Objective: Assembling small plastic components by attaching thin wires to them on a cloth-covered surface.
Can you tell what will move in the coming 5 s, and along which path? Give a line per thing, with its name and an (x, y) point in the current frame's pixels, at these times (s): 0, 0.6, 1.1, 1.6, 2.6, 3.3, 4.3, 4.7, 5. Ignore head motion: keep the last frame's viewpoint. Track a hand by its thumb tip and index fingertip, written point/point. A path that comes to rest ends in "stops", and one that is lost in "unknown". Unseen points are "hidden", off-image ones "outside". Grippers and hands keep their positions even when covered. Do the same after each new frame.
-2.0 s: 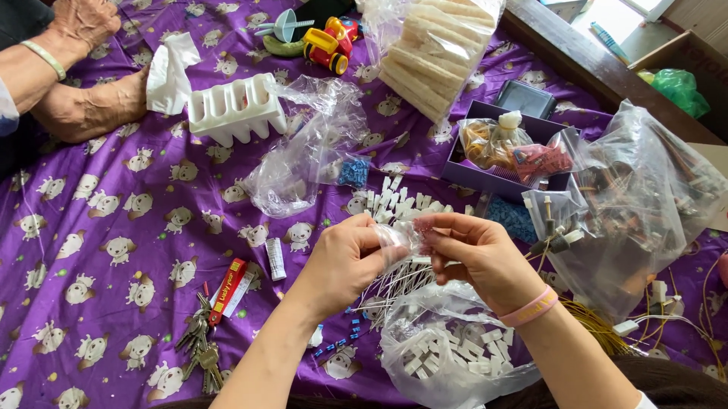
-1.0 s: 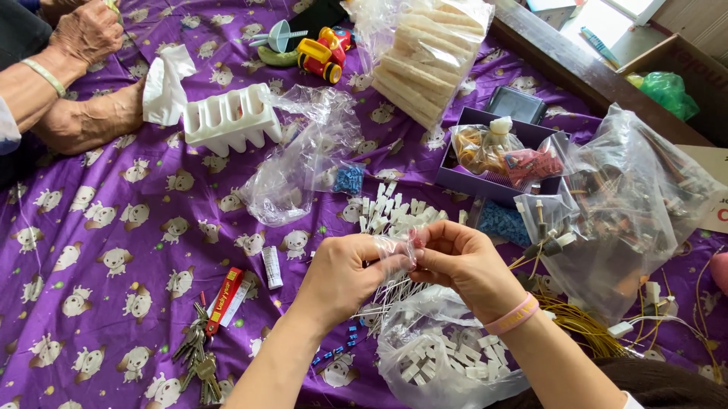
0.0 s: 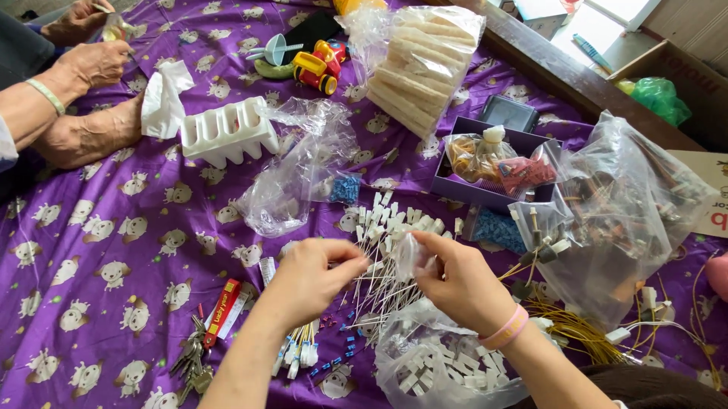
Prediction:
small clear bag of red parts: (414, 257) (405, 259) (258, 277) (255, 267) stops
small bunch of yellow wires with connectors: hidden hidden hidden hidden hidden (351, 315) (377, 298) (380, 286) (385, 281)
left hand: (367, 259)/(371, 271) (358, 261)/(358, 274) (249, 258)/(253, 241) (306, 276)/(308, 280) (311, 287)/(315, 294) (328, 299)/(335, 297) (377, 265)/(372, 270) (387, 271)/(395, 251) (381, 268)/(389, 260)
right hand: (421, 271)/(408, 239) (405, 281)/(395, 242) (386, 276)/(384, 244) (390, 272)/(380, 258) (389, 274)/(378, 265) (375, 303)/(373, 296) (382, 271)/(370, 277) (391, 265)/(382, 274) (396, 266)/(385, 268)

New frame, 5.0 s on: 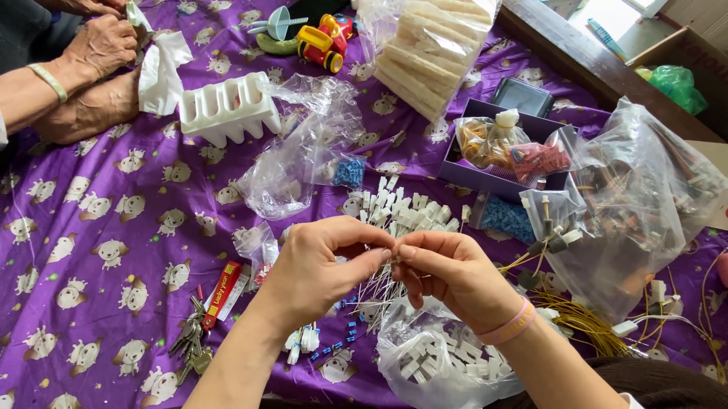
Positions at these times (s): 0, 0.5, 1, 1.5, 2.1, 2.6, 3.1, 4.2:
small bunch of yellow wires with connectors: (392, 267) (389, 270) (399, 269) (391, 288) (463, 256) (456, 265) (426, 285) (432, 290)
left hand: (389, 253)/(398, 246) (389, 258)/(396, 250) (402, 263)/(411, 248) (398, 267)/(393, 261) (304, 272)/(310, 277) (307, 269)/(306, 269) (348, 271)/(351, 271) (389, 260)/(386, 261)
right hand: (404, 252)/(392, 254) (398, 254)/(391, 261) (407, 253)/(403, 261) (396, 260)/(394, 262) (460, 203)/(459, 209) (415, 231)/(406, 224) (376, 281)/(371, 279) (392, 260)/(387, 261)

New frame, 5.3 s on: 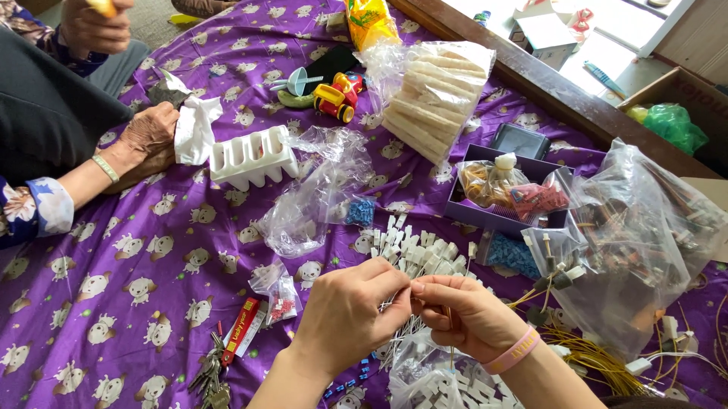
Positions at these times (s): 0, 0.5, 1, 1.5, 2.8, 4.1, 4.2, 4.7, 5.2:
bundle of yellow wires with white plugs: (334, 348) (334, 348) (334, 348) (334, 348) (334, 348) (313, 300) (315, 291) (318, 386) (318, 386)
small bunch of yellow wires with connectors: (450, 324) (448, 326) (451, 327) (452, 327) (466, 296) (455, 303) (456, 304) (451, 305) (447, 302)
left hand: (408, 291)/(404, 294) (412, 291)/(414, 282) (408, 297)/(404, 291) (411, 299)/(411, 294) (454, 298)/(452, 336) (304, 260)/(305, 254) (299, 252)/(300, 248) (296, 231)/(303, 218) (399, 286)/(405, 279)
right hand: (415, 287)/(422, 301) (421, 285)/(417, 291) (418, 287)/(413, 299) (419, 292)/(423, 302) (457, 250)/(452, 262) (427, 263)/(408, 262) (424, 266)/(407, 264) (415, 272)/(398, 275) (409, 280)/(402, 285)

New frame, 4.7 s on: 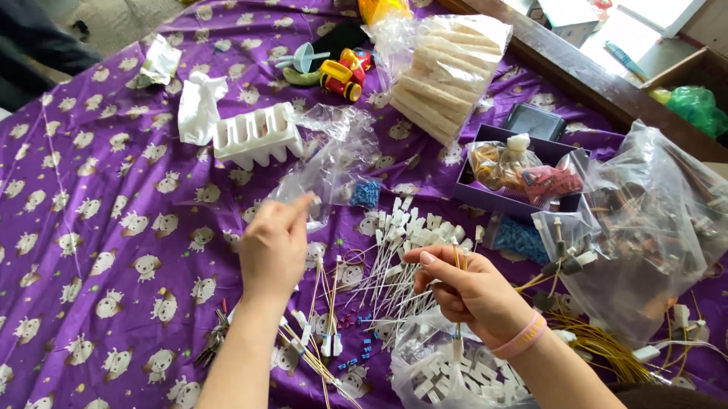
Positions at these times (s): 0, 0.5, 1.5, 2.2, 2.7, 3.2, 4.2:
left hand: (303, 212)/(310, 199) (407, 269)/(414, 262) (336, 302)/(345, 305) (348, 326)/(345, 321) (357, 326)/(342, 319) (352, 283)/(351, 286) (424, 268)/(427, 261)
right hand: (424, 255)/(405, 258) (417, 263)/(410, 268) (422, 303)/(420, 305) (425, 306)/(426, 309) (423, 301)/(429, 307) (417, 285)/(416, 300) (433, 260)/(433, 264)

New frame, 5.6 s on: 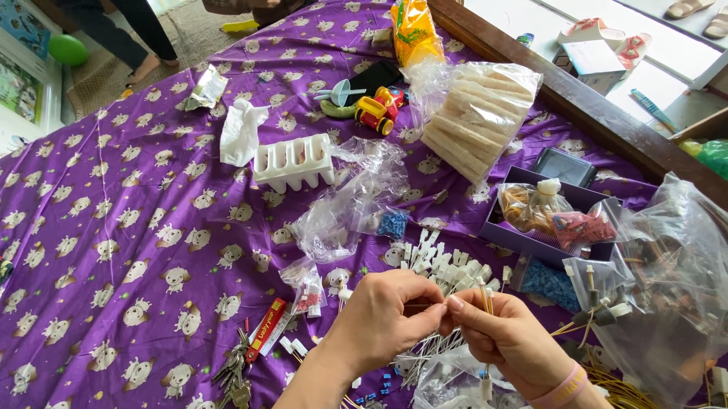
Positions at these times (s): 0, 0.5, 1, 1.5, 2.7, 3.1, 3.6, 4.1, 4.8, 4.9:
small bunch of yellow wires with connectors: (488, 324) (490, 320) (491, 321) (492, 329) (506, 323) (488, 333) (489, 337) (493, 336) (487, 328) (489, 328)
left hand: (443, 312)/(445, 317) (444, 310)/(452, 314) (444, 304)/(454, 305) (444, 334)/(443, 317) (342, 302)/(340, 304) (405, 363)/(414, 361) (354, 342)/(352, 341) (356, 343)/(357, 332) (444, 300)/(450, 302) (446, 299)/(452, 300)
right hand: (455, 300)/(447, 315) (455, 300)/(453, 315) (458, 296)/(453, 309) (443, 317)/(441, 338) (506, 257)/(484, 278) (438, 314)/(433, 319) (433, 325)/(454, 354) (442, 335)/(431, 333) (451, 295)/(449, 317) (454, 293)/(449, 309)

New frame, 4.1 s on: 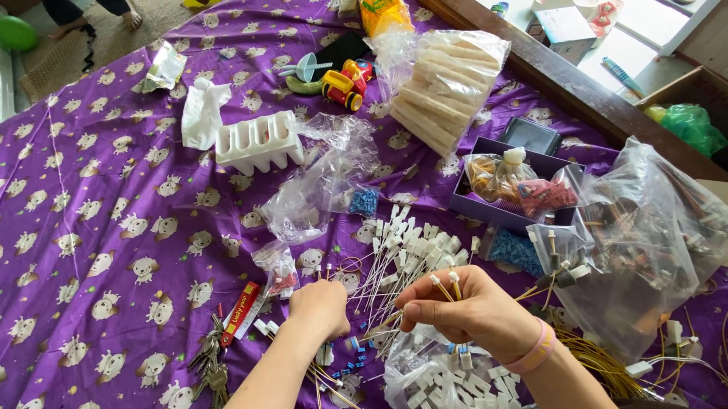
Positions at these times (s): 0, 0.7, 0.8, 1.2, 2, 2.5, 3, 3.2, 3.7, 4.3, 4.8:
small bunch of yellow wires with connectors: (456, 304) (452, 298) (454, 297) (454, 298) (453, 303) (457, 291) (452, 292) (451, 289) (452, 292) (456, 290) (470, 281)
left hand: (331, 322)/(332, 311) (406, 273)/(414, 275) (408, 271)/(415, 273) (417, 273)/(423, 266) (411, 273)/(418, 276) (410, 271)/(411, 278) (406, 280)/(408, 280) (408, 280)/(408, 268) (408, 282)/(415, 271) (409, 279)/(411, 270) (338, 249)/(339, 255)
right hand: (408, 307)/(397, 306) (418, 269)/(416, 289) (420, 266)/(417, 282) (426, 266)/(420, 275) (421, 269)/(420, 281) (415, 272)/(410, 275) (413, 263)/(414, 284) (416, 265)/(415, 280) (416, 272)/(414, 288) (417, 273)/(421, 286) (443, 255)/(456, 272)

